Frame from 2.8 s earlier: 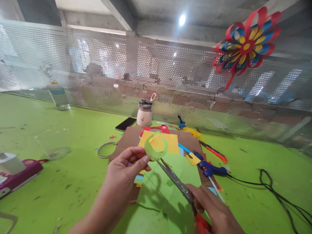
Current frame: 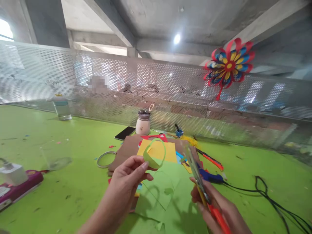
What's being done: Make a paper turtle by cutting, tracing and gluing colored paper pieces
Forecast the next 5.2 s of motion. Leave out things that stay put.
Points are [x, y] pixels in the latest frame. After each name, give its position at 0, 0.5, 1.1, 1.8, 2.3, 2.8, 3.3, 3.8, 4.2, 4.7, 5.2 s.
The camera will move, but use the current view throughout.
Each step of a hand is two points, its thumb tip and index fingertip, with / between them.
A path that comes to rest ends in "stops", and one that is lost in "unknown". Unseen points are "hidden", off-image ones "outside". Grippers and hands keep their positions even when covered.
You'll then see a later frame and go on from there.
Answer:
scissors with red and yellow handles: [202, 190] [211, 187] [215, 185] [204, 194] [195, 221] outside outside [193, 233] [203, 191] [192, 211] [190, 216]
light green paper ring cutout: [154, 154] [158, 161] [161, 165] [162, 161] [150, 151] [157, 158] [158, 165] [156, 162] [151, 154] [156, 158] [162, 169]
left hand: [152, 162]/[149, 164] [151, 167]/[149, 168] [152, 171]/[149, 169] [155, 167]/[152, 167] [146, 159]/[145, 159] [152, 164]/[149, 165] [154, 169]/[150, 169] [152, 166]/[148, 166] [147, 161]/[142, 162] [151, 164]/[146, 166] [160, 171]/[153, 175]
right hand: [195, 198]/[190, 181] [204, 192]/[198, 174] [204, 190]/[196, 178] [197, 199]/[189, 193] [198, 232]/[181, 226] outside unknown

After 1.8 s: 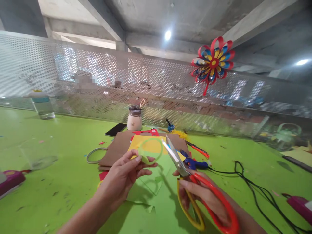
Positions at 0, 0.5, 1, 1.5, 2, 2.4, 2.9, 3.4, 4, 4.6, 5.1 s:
scissors with red and yellow handles: [188, 176] [178, 199] [172, 218] [174, 213] [175, 208] [187, 174] [178, 194] [175, 197] stops
light green paper ring cutout: [150, 151] [138, 142] [146, 149] [147, 155] [144, 153] [139, 145] [144, 148] [149, 158] [156, 163] [158, 162] [160, 162]
left hand: [143, 157]/[141, 157] [134, 150]/[133, 150] [140, 155]/[137, 156] [143, 159]/[138, 160] [140, 156]/[136, 157] [135, 152]/[131, 153] [139, 154]/[134, 156] [148, 160]/[142, 164] [151, 166]/[149, 168] [151, 165]/[149, 169] [152, 166]/[148, 166]
right hand: [181, 181]/[175, 178] [180, 207]/[166, 205] outside/[163, 228] unknown

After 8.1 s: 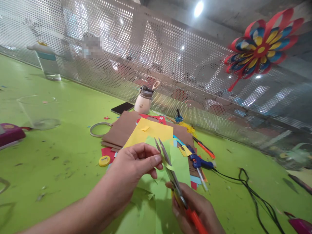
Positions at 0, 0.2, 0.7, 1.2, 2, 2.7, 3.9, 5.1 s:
left hand: [165, 158]/[161, 160] [166, 158]/[162, 165] [167, 160]/[163, 166] [167, 158]/[163, 165] [167, 160]/[162, 166] [166, 161]/[162, 167] [163, 156]/[158, 163] [164, 154]/[160, 162]

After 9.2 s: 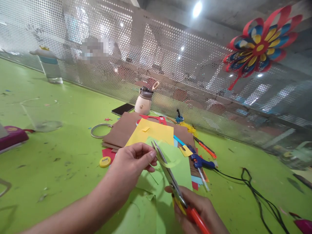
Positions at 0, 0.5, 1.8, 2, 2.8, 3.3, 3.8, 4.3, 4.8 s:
right hand: [166, 205]/[162, 193] [166, 206]/[162, 194] [165, 206]/[160, 196] [167, 208]/[161, 196] [169, 213]/[161, 197] [167, 211]/[161, 196] [171, 215]/[163, 196] [168, 213]/[161, 195] [168, 210]/[163, 195]

